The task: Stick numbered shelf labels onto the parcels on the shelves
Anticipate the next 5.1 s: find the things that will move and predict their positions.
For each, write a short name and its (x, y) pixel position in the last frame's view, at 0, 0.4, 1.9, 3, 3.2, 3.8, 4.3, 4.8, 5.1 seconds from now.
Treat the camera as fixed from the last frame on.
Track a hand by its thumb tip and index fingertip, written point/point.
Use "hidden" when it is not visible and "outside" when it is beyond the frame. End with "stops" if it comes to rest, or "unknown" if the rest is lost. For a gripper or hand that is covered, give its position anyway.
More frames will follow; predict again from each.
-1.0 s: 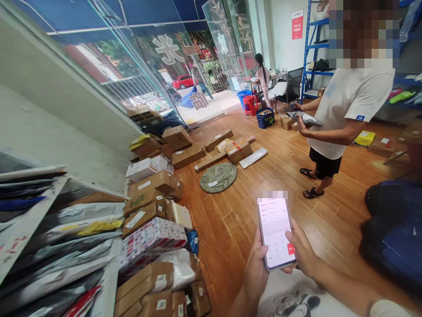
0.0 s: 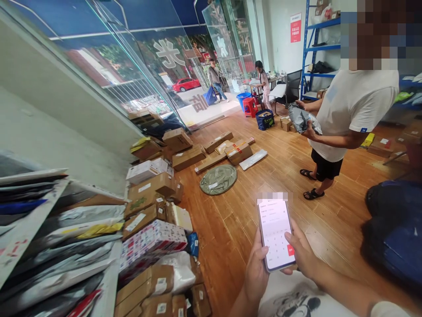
left hand: (266, 245)/(270, 220) (266, 246)/(268, 220) (268, 247)/(262, 217) (273, 249)/(260, 216) (275, 246)/(262, 216) (266, 236)/(259, 212) (266, 253)/(262, 213) (266, 248)/(261, 213) (268, 236)/(263, 212)
right hand: (281, 232)/(278, 218) (281, 232)/(278, 220) (280, 225)/(272, 215) (279, 247)/(275, 215) (276, 241)/(275, 216) (279, 243)/(272, 212) stops

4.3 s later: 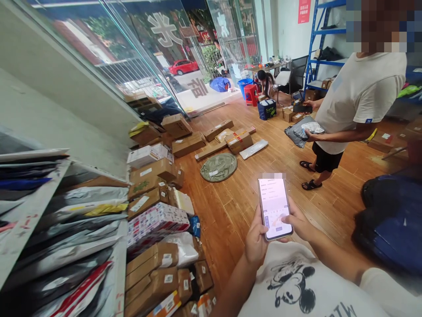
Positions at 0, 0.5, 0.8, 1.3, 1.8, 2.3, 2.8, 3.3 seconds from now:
left hand: (269, 229)/(264, 195) (269, 225)/(264, 195) (271, 214)/(265, 195) (267, 215)/(265, 193) (266, 215)/(261, 195) (264, 218)/(265, 197) stops
right hand: (281, 220)/(274, 196) (280, 221)/(275, 195) (280, 221)/(275, 193) (283, 212)/(272, 198) (281, 228)/(274, 197) (283, 214)/(272, 183) (275, 216)/(263, 186) (275, 213)/(264, 185)

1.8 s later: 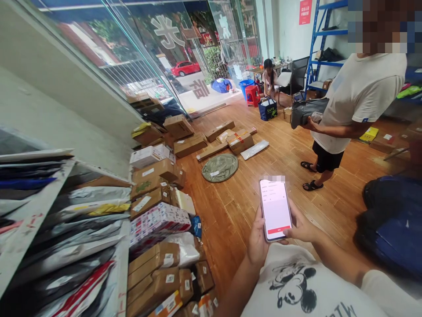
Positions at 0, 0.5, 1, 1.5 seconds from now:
right hand: (282, 228)/(275, 198) (285, 215)/(274, 183) (276, 216)/(264, 187) (277, 213)/(265, 186)

